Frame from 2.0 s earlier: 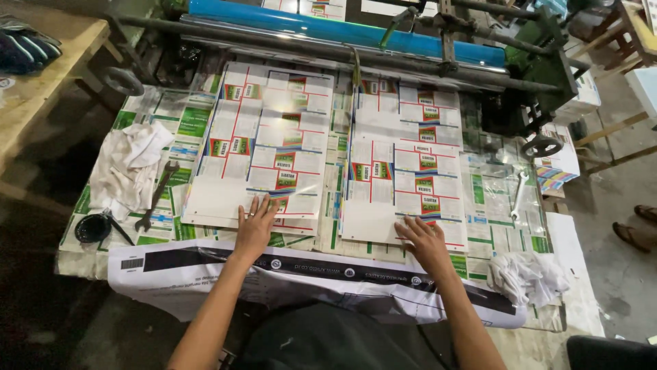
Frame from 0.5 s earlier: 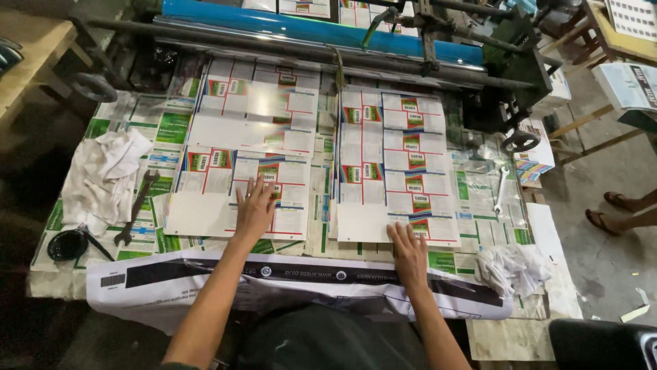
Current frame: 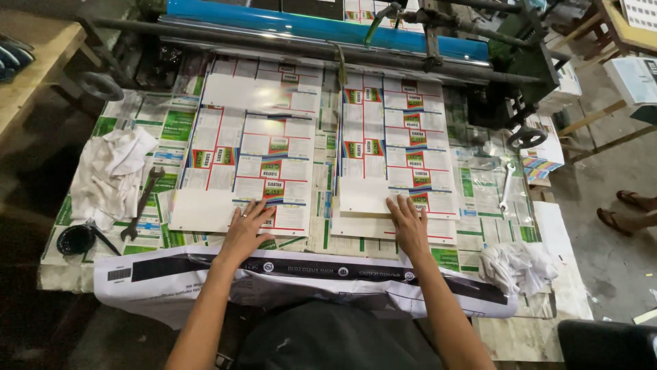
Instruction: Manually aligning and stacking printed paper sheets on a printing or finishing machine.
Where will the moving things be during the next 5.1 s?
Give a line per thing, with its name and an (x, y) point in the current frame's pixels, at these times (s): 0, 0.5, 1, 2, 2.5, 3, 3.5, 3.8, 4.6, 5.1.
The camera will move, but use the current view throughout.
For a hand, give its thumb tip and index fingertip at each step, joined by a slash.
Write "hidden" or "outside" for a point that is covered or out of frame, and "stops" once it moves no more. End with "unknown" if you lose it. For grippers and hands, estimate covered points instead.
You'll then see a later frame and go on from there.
printed paper sheet: (246, 168) (248, 151) (248, 147) (248, 122) (255, 83) (255, 83) (255, 83) hidden hidden hidden
printed paper sheet: hidden hidden hidden (230, 199) (230, 199) (230, 199) (239, 149) (244, 151) (239, 138) (235, 129)
printed paper sheet: (395, 142) (394, 128) (395, 102) hidden hidden hidden hidden hidden hidden hidden
printed paper sheet: hidden (394, 206) (394, 206) (388, 149) (388, 155) (385, 147) (387, 132) (390, 123) (388, 96) hidden
printed paper sheet: hidden hidden hidden hidden hidden hidden (388, 211) (388, 211) (390, 167) (389, 153)
left hand: (273, 237)/(273, 208) (265, 225)/(269, 213) (262, 231)/(269, 212) (270, 192)/(275, 177) (278, 195)/(276, 177) (265, 239)/(265, 206) (258, 230)/(264, 210) (250, 209)/(249, 187) (263, 210)/(267, 191) (263, 198)/(267, 179)
right hand: (394, 217)/(388, 198) (393, 194)/(389, 177) (380, 250)/(380, 214) (413, 208)/(404, 196) (391, 241)/(385, 222) (393, 220)/(387, 201) (394, 195)/(388, 177) (390, 196)/(388, 176) (402, 228)/(397, 222) (405, 217)/(398, 206)

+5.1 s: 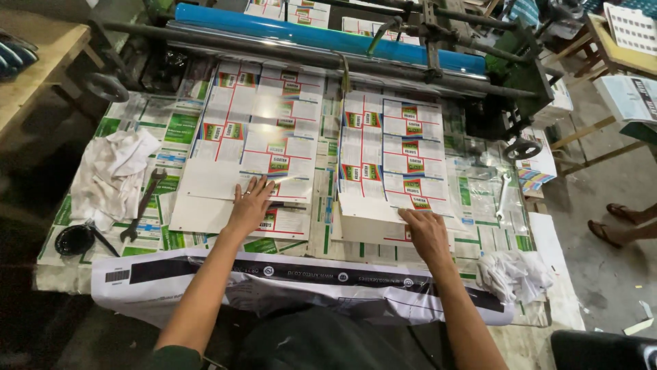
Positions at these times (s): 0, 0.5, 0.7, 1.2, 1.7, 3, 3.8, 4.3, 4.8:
printed paper sheet: (257, 129) (262, 111) (271, 88) (271, 88) (271, 88) hidden hidden hidden hidden
printed paper sheet: (234, 218) (234, 218) (234, 218) (234, 218) (234, 218) (274, 150) (269, 141) (266, 131) (274, 98)
printed paper sheet: (395, 159) (403, 162) (394, 167) (390, 153) (395, 139) (399, 106) hidden hidden hidden
printed paper sheet: hidden hidden hidden hidden (391, 223) (396, 179) (398, 167) stops
left hand: (268, 201)/(272, 183) (271, 178)/(268, 153) (275, 199)/(271, 178) (265, 239)/(263, 207) (259, 239)/(263, 209) (259, 209)/(261, 207) (259, 208)/(269, 196) (266, 190)/(274, 180) (275, 205)/(266, 182)
right hand: (409, 223)/(402, 212) (412, 225)/(407, 207) (394, 249)/(387, 227) (394, 226)/(387, 206) (398, 206)/(392, 186) (398, 243)/(392, 225) (402, 230)/(408, 232) (398, 236)/(409, 236) (400, 238)/(406, 238)

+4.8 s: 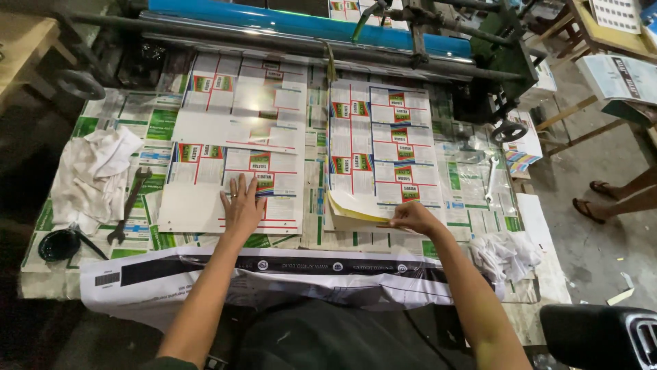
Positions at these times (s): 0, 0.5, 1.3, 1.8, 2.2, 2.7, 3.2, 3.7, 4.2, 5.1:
printed paper sheet: (232, 188) (232, 188) (232, 188) (247, 158) (256, 154) (245, 138) (239, 121) (236, 110) (252, 74) (252, 74)
printed paper sheet: hidden hidden hidden hidden hidden hidden (224, 190) (224, 190) (224, 190) (245, 151)
printed paper sheet: (384, 152) (391, 150) (390, 141) (392, 132) (393, 110) (393, 110) (393, 110) hidden hidden hidden
printed paper sheet: hidden hidden (389, 213) (389, 213) (389, 213) (391, 178) (388, 158) (387, 146) (382, 149) (395, 133)
left hand: (264, 199)/(253, 176) (260, 246)/(258, 203) (249, 240)/(255, 217) (252, 238)/(255, 216) (235, 211)/(233, 191) (254, 220)/(259, 203) (256, 194)/(261, 179) (254, 178)/(259, 157) (262, 217)/(255, 192) (250, 231)/(252, 213)
right hand: (391, 224)/(398, 224) (402, 210)/(402, 198) (389, 206)/(384, 190) (390, 195)/(384, 179) (384, 203)/(387, 179) (391, 232)/(387, 217) (395, 231)/(388, 215) (409, 208)/(404, 192) (389, 234)/(382, 215) (388, 202)/(383, 182)

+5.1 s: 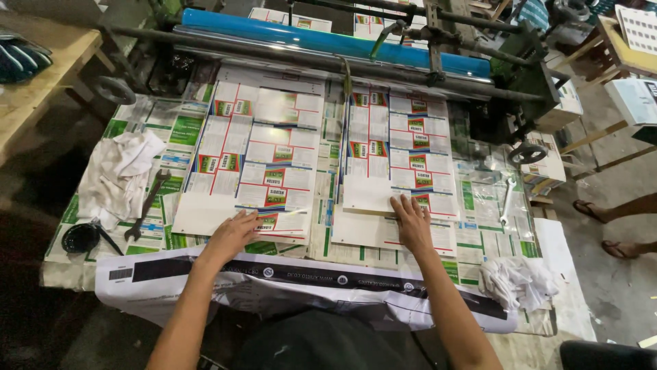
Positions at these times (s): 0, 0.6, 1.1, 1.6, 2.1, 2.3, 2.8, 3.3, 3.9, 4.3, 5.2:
printed paper sheet: (253, 159) (250, 149) (255, 142) (260, 130) (255, 123) (257, 116) (269, 88) (269, 88) hidden hidden hidden
printed paper sheet: hidden hidden hidden (238, 215) (238, 215) (238, 215) (238, 215) (238, 215) (250, 153) (253, 147) (257, 130)
printed paper sheet: (398, 150) (396, 112) (396, 112) (396, 112) hidden hidden hidden hidden hidden hidden hidden
printed paper sheet: (392, 232) (392, 232) (392, 232) (389, 166) (381, 153) (384, 156) (394, 162) (402, 152) (398, 123) (398, 123) hidden
printed paper sheet: hidden hidden hidden hidden hidden hidden hidden (394, 223) (394, 223) (394, 223) (392, 163)
left hand: (258, 237)/(261, 219) (248, 215)/(248, 195) (263, 222)/(264, 203) (266, 205)/(270, 189) (263, 192)/(268, 174) (271, 184)/(268, 160) (273, 238)/(265, 208) (261, 253)/(266, 215) (248, 213)/(250, 193) (261, 229)/(267, 210) (266, 198)/(273, 180)
right hand: (397, 218)/(393, 197) (389, 214)/(391, 191) (393, 249)/(388, 226) (397, 245)/(392, 234) (412, 220)/(405, 209) (418, 223)/(416, 207) (395, 242)/(391, 223) (398, 216)/(397, 199) (389, 224)/(394, 198) (393, 249)/(390, 226) (409, 229)/(401, 214)

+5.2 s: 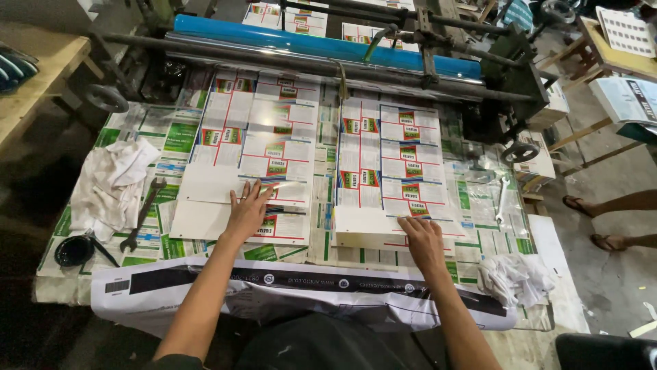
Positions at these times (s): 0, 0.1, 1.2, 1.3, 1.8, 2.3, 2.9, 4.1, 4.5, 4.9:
printed paper sheet: (255, 136) (255, 130) (266, 91) (266, 91) hidden hidden hidden hidden hidden hidden
printed paper sheet: (236, 223) (236, 223) (236, 223) (236, 223) (248, 153) (254, 155) (258, 141) (270, 94) (270, 94) hidden
printed paper sheet: hidden hidden hidden hidden hidden hidden (251, 177) (251, 177) (251, 177) (256, 160)
printed paper sheet: (394, 169) (399, 163) (396, 154) (397, 150) (399, 131) (399, 131) hidden hidden hidden hidden
printed paper sheet: hidden hidden (414, 231) (414, 231) (414, 231) (414, 231) (402, 181) (395, 166) (397, 155) (399, 148)
left hand: (264, 204)/(271, 186) (265, 199)/(273, 179) (262, 244)/(263, 212) (262, 244)/(263, 214) (253, 209)/(255, 189) (269, 232)/(274, 213) (268, 213)/(275, 198) (267, 246)/(265, 210) (262, 246)/(264, 213) (256, 243)/(262, 221)
right hand: (409, 231)/(401, 217) (419, 222)/(408, 204) (402, 222)/(394, 200) (405, 216)/(394, 195) (401, 220)/(399, 194) (398, 252)/(392, 230) (410, 237)/(402, 226) (399, 236)/(391, 216) (399, 221)/(394, 202) (396, 209)/(396, 190)

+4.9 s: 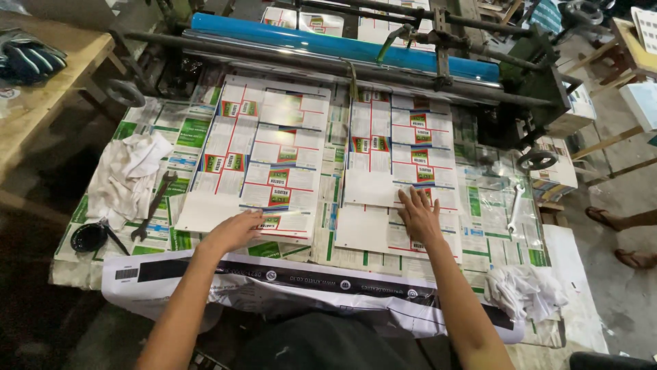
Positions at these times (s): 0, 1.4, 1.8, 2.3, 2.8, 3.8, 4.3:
printed paper sheet: (259, 156) (259, 146) (259, 133) (260, 119) (269, 102) hidden hidden
printed paper sheet: hidden hidden (238, 210) (238, 210) (238, 210) (257, 152) (258, 152)
printed paper sheet: (401, 148) (400, 102) hidden hidden hidden hidden hidden
printed paper sheet: (396, 230) (396, 230) (398, 172) (403, 162) (399, 172) (403, 146) (399, 122)
left hand: (258, 239)/(265, 217) (261, 222)/(270, 209) (262, 203)/(270, 190) (266, 181)/(271, 164) (265, 249)/(266, 211) (248, 217)/(253, 200) (257, 230)/(261, 209)
right hand: (400, 210)/(400, 191) (396, 253)/(391, 231) (407, 242)/(404, 237) (421, 215)/(414, 200) (404, 250)/(393, 228) (395, 210)/(400, 186) (394, 256)/(391, 229)

